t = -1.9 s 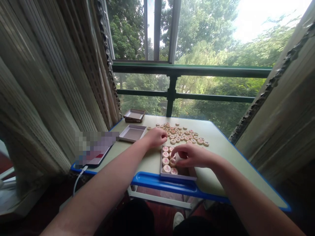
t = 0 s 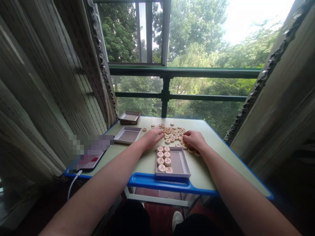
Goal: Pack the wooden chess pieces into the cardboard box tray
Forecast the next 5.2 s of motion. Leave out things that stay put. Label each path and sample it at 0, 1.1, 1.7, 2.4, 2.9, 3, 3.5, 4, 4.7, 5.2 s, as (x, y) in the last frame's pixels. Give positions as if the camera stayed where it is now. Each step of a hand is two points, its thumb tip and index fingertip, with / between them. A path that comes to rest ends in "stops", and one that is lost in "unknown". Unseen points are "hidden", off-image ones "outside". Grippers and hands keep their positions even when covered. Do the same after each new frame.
wooden chess piece with red character: (185, 137) (182, 133) (173, 136) (174, 137) (171, 155) (171, 160) (170, 166) (170, 165) (176, 165) (177, 159)
left hand: (164, 135)/(165, 134) (161, 129)/(160, 132) (158, 128)/(157, 131) (163, 131)/(161, 135) (165, 132)/(163, 136) stops
right hand: (184, 137)/(183, 136) (181, 133)/(181, 132) (171, 137)/(171, 137) (173, 136)/(171, 134) (171, 160)/(168, 153) (172, 166)/(169, 158) (173, 171)/(169, 164) (173, 171)/(169, 164) (174, 168)/(178, 166) (177, 159)/(179, 160)

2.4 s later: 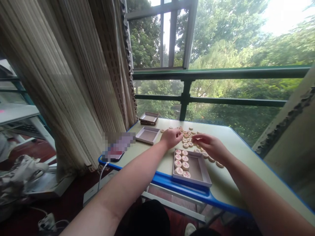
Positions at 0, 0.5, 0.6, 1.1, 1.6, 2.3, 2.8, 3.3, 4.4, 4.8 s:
wooden chess piece with red character: (194, 141) (190, 159) (190, 165) (189, 170) (189, 170) (195, 170) (197, 165) (197, 167) (193, 170) (188, 173)
right hand: (193, 140)/(191, 138) (191, 164)/(187, 157) (192, 170)/(188, 162) (192, 176)/(188, 168) (193, 176)/(188, 168) (194, 173)/(199, 172) (197, 165)/(199, 166) (199, 168)/(195, 164) (195, 173)/(195, 170) (192, 176)/(191, 173)

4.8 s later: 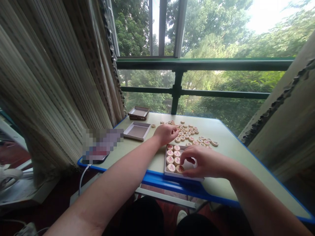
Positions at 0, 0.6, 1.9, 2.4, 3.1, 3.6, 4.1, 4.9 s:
left hand: (178, 130)/(175, 133) (178, 131)/(175, 133) (176, 131)/(176, 131) (173, 130)/(173, 126) (167, 128)/(173, 127) (163, 129)/(170, 126) (166, 136)/(174, 137) (176, 138)/(180, 140)
right hand: (184, 172)/(183, 169) (186, 168)/(182, 168) (194, 142)/(189, 142) (196, 135)/(202, 133) (200, 133)/(195, 132) (193, 139)/(188, 139) (198, 139)/(194, 139) (202, 145)/(199, 144)

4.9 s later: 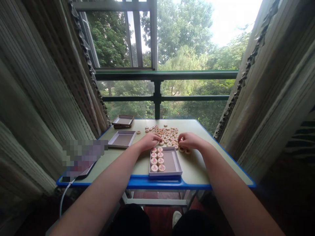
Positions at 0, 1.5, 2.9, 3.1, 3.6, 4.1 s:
left hand: (159, 141)/(163, 142) (154, 136)/(158, 135) (157, 133)/(159, 131) (157, 131)/(158, 133) (153, 132)/(156, 130) (142, 128)/(147, 125)
right hand: (181, 144)/(179, 143) (171, 138)/(167, 138) (175, 133)/(172, 134) (175, 134)/(173, 135) (165, 146)/(163, 148) (158, 135)/(157, 136)

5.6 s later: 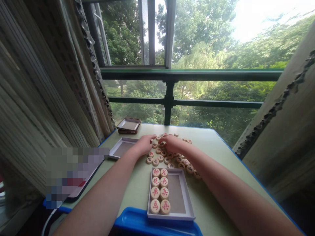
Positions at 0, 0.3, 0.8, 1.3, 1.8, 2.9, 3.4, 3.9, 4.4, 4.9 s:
wooden chess piece with black character: hidden (162, 143) (162, 144) (165, 150) (183, 196) (178, 195) (180, 190) (182, 190) (181, 192) (176, 195)
left hand: (152, 145)/(157, 137) (156, 146)/(157, 144) (157, 145)/(158, 141) (157, 142)/(156, 139) (154, 141)/(155, 133) (159, 142)/(157, 144) (158, 141)/(156, 144) (152, 144)/(154, 142) stops
right hand: (166, 145)/(158, 143) (163, 145)/(161, 144) (163, 145)/(160, 142) (168, 147)/(166, 144) (182, 182)/(177, 175) (181, 180)/(177, 178) (181, 179)/(179, 178) (181, 178)/(177, 174) (179, 178)/(177, 175) (186, 166)/(184, 166)

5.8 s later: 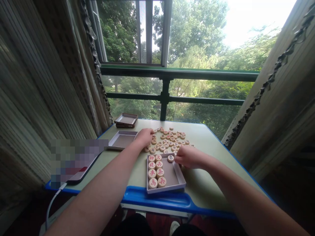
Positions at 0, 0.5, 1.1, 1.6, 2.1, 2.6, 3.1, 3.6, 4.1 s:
wooden chess piece with black character: hidden hidden (153, 134) (162, 135) (169, 142) (170, 153) stops
left hand: (153, 135)/(155, 134) (153, 135)/(156, 134) (153, 135)/(155, 133) (164, 135)/(163, 132) (170, 142)/(170, 139) (168, 140)/(169, 139) (167, 136)/(168, 135) (153, 137)/(155, 137) (161, 142)/(163, 140)
right hand: (176, 158)/(181, 167) (173, 157)/(177, 165) (176, 144)/(181, 154) (172, 143)/(171, 140) (170, 146)/(168, 141) (173, 156)/(168, 153) (172, 156)/(168, 153) (169, 156)/(168, 152) (180, 144)/(180, 146)

